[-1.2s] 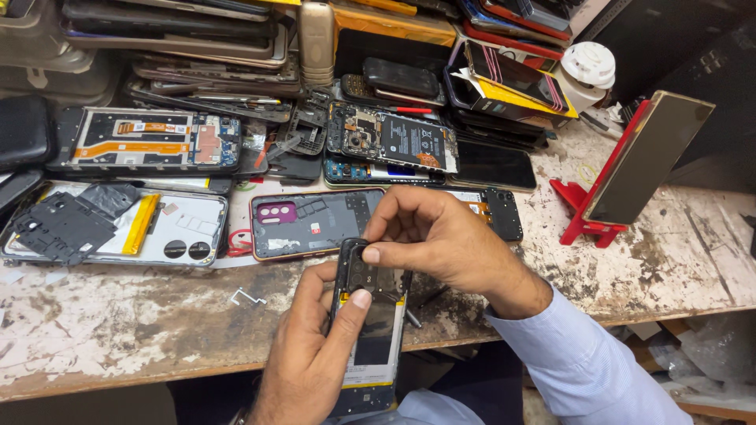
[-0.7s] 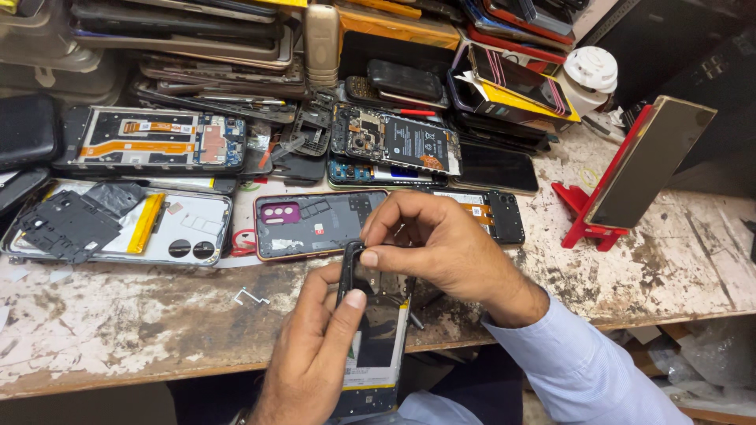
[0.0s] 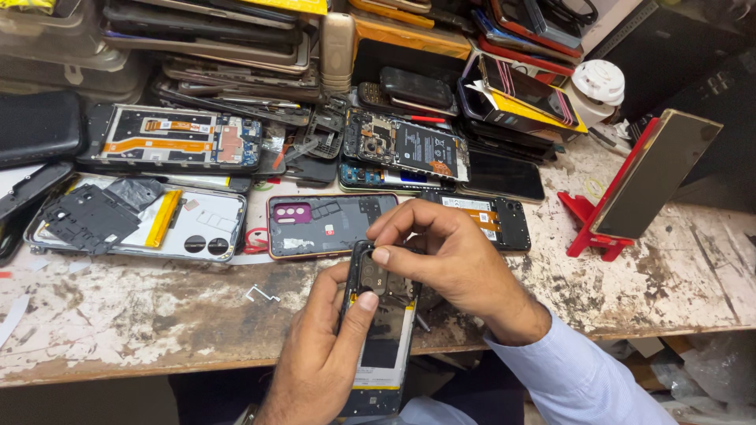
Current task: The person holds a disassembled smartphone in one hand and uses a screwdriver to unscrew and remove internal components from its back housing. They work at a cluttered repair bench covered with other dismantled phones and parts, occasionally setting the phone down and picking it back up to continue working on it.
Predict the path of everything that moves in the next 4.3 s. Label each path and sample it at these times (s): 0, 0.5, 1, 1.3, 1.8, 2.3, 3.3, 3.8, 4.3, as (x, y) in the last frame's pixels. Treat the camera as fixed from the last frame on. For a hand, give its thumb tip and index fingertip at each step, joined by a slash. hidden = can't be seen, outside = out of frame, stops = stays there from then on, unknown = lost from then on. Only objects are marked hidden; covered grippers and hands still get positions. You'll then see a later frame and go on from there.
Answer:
left hand: (368, 297)/(367, 270) (372, 299)/(366, 270) (351, 287)/(365, 269) (351, 286)/(365, 268) (351, 289)/(364, 268) (354, 292)/(367, 268) (345, 279)/(353, 262) unknown
right hand: (380, 256)/(382, 245) (377, 255)/(383, 246) (382, 284)/(374, 244) (374, 295)/(375, 242) (370, 296)/(377, 239) (373, 304)/(377, 258) (386, 305)/(396, 256) (568, 163)/(588, 138) (572, 201)/(560, 149)

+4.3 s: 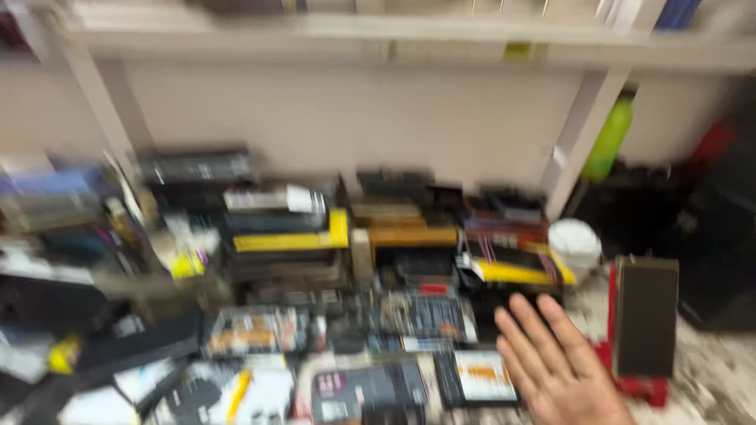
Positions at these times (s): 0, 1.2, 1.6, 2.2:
left hand: (363, 409)/(365, 401) outside outside outside
right hand: (531, 349)/(516, 306) outside/(384, 414) outside/(384, 416) outside

